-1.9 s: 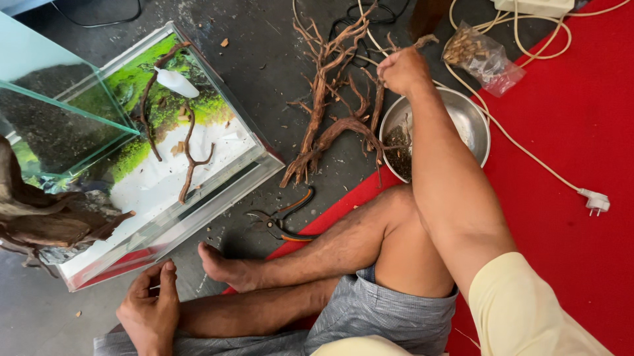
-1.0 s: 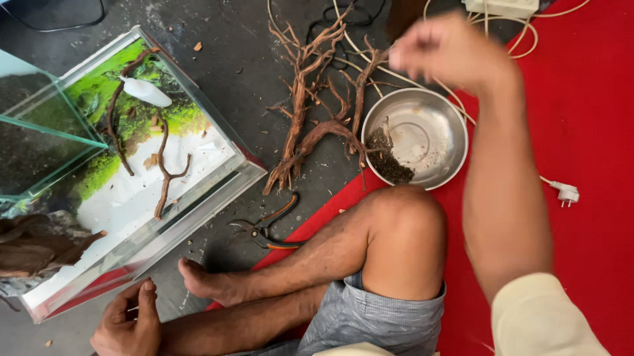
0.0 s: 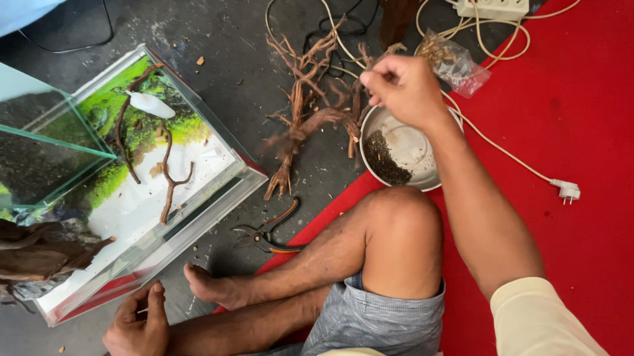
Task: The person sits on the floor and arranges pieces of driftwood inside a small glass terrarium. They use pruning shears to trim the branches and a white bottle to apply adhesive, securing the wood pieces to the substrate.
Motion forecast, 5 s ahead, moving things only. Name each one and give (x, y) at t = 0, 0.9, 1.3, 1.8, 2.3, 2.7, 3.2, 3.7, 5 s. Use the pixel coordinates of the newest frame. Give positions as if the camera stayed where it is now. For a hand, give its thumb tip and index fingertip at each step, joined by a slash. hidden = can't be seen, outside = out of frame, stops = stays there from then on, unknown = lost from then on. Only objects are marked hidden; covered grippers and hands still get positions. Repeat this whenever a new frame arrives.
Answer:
curved many-pronged driftwood piece: (309, 125) (295, 109) (297, 126) (265, 109) (270, 126) (285, 128) (260, 105) (250, 92) (280, 52)
long thick branching driftwood: (297, 109) (309, 128) (330, 107) (315, 121) stops
left hand: (156, 284)/(152, 285) (248, 228)/(245, 214) (340, 149)/(318, 130) (290, 119)/(283, 109) (291, 146)/(290, 137) (292, 150)/(293, 145) (274, 130)/(275, 114) (263, 110)/(252, 89) (235, 285)/(233, 273)
right hand: (363, 77)/(369, 87) (398, 0)/(396, 30) (427, 27)/(412, 54) (450, 72)/(438, 78) (515, 33)/outside (448, 109)/(430, 98) (440, 94)/(439, 51) (331, 174)/(345, 138) (277, 67)/(294, 59)

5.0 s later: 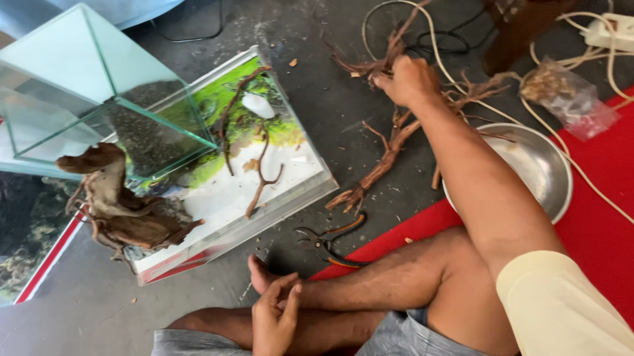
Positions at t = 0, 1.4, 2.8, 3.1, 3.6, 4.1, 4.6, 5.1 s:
curved many-pronged driftwood piece: (381, 65) (343, 115) stops
Y-shaped brown twig: (263, 182) (240, 220) (150, 312) (85, 318) (60, 263) (75, 258) (93, 256) (102, 256)
left hand: (298, 287)/(297, 275) (223, 266)/(219, 260) (91, 314)/(53, 297) (17, 308)/outside (11, 260)/outside (24, 251)/(0, 233) (43, 231)/(15, 209) (52, 229)/(23, 209)
right hand: (375, 80)/(392, 73) (253, 233)/(244, 227) (201, 317)/(194, 309) (210, 320)/(186, 298) (291, 278)/(282, 261) (296, 276)/(287, 258) stops

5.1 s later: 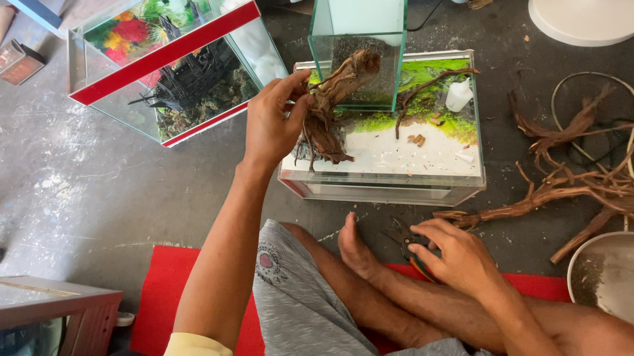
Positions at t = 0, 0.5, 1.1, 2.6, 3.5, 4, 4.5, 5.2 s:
Y-shaped brown twig: (307, 136) (308, 136) (310, 140) (310, 142) (305, 124) (305, 124) (302, 119) (305, 118)
left hand: (309, 96)/(309, 72) (311, 101)/(314, 78) (314, 104)/(314, 77) (314, 110)/(314, 89) (299, 104)/(292, 91) (301, 111)/(293, 100) (295, 110)/(283, 100) (294, 109)/(284, 98)

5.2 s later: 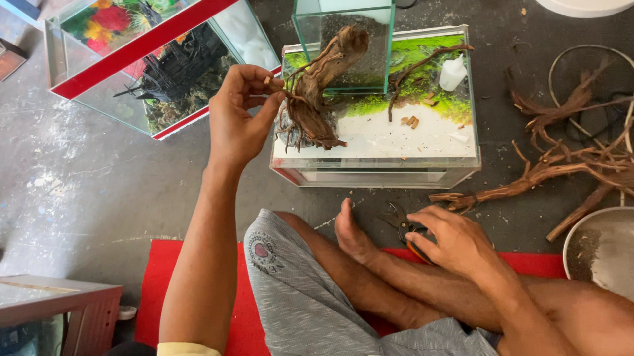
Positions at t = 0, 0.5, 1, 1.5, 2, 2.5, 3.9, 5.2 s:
Y-shaped brown twig: (292, 102) (285, 96) (287, 98) (289, 92) (372, 181) (420, 195) (416, 175) (439, 124)
long dark wavy twig: (415, 65) (415, 65) (415, 65) (415, 65) (415, 65) (415, 65) (415, 65) (414, 93)
left hand: (280, 93)/(269, 81) (291, 83)/(278, 68) (293, 65)/(285, 47) (295, 65)/(286, 50) (372, 154)/(352, 144) (413, 194)/(417, 204) (403, 171)/(415, 178) (391, 177)/(391, 172)
right hand: (411, 236)/(408, 219) (411, 237)/(409, 219) (411, 237)/(409, 219) (414, 235)/(412, 217) (413, 220)/(416, 193) (433, 210)/(427, 201) (447, 207)/(439, 193) (463, 149)/(465, 142)

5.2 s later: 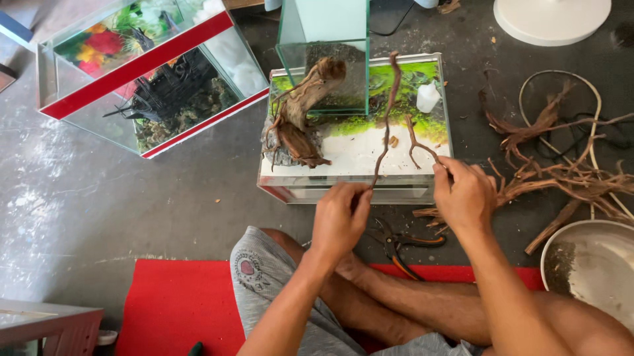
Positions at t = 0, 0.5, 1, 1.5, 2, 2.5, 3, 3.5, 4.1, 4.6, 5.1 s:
Y-shaped brown twig: (414, 144) (457, 138) (434, 123) (364, 101) (323, 99) (326, 95) (322, 96) (319, 93) (322, 91) (337, 95) (341, 93)
long dark wavy twig: (387, 117) (362, 143) (374, 117) (323, 113) stops
left hand: (369, 194)/(369, 190) (350, 204)/(348, 202) (357, 167)/(351, 168) (318, 174)/(318, 173) (292, 105)/(290, 96) (298, 98)/(300, 94) (294, 97)/(299, 92) (289, 92)/(293, 86) (291, 88)/(299, 82) (302, 86)/(306, 83) (309, 90)/(312, 89)
right hand: (436, 167)/(439, 161) (465, 176)/(465, 174) (412, 169)/(414, 165) (342, 144)/(350, 139) (305, 135)/(313, 134) (305, 127)/(314, 128) (300, 124)/(308, 127) (299, 122)/(303, 122) (316, 103)/(317, 107) (334, 103)/(336, 106) (340, 98)/(342, 103)

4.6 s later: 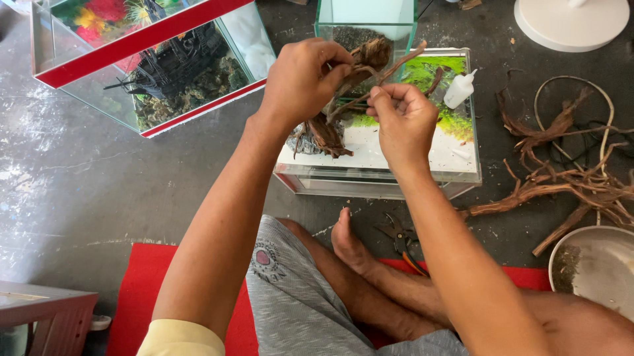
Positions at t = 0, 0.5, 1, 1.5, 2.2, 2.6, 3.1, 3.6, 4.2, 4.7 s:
Y-shaped brown twig: (379, 81) (383, 80) (382, 80) (381, 81) (379, 84) (372, 78) (365, 74) (359, 72) stops
left hand: (344, 69)/(348, 66) (350, 74)/(352, 73) (350, 72)/(351, 67) (347, 74)/(350, 66) (340, 77)/(344, 71) (337, 68)/(343, 64) stops
right hand: (375, 90)/(376, 94) (380, 86)/(380, 91) (377, 87)/(378, 91) (374, 88)/(374, 93) (372, 92)/(373, 98) (363, 88)/(365, 92) (357, 85)/(361, 89) (351, 82)/(356, 89) (355, 80)/(359, 85) (376, 69)/(378, 75)

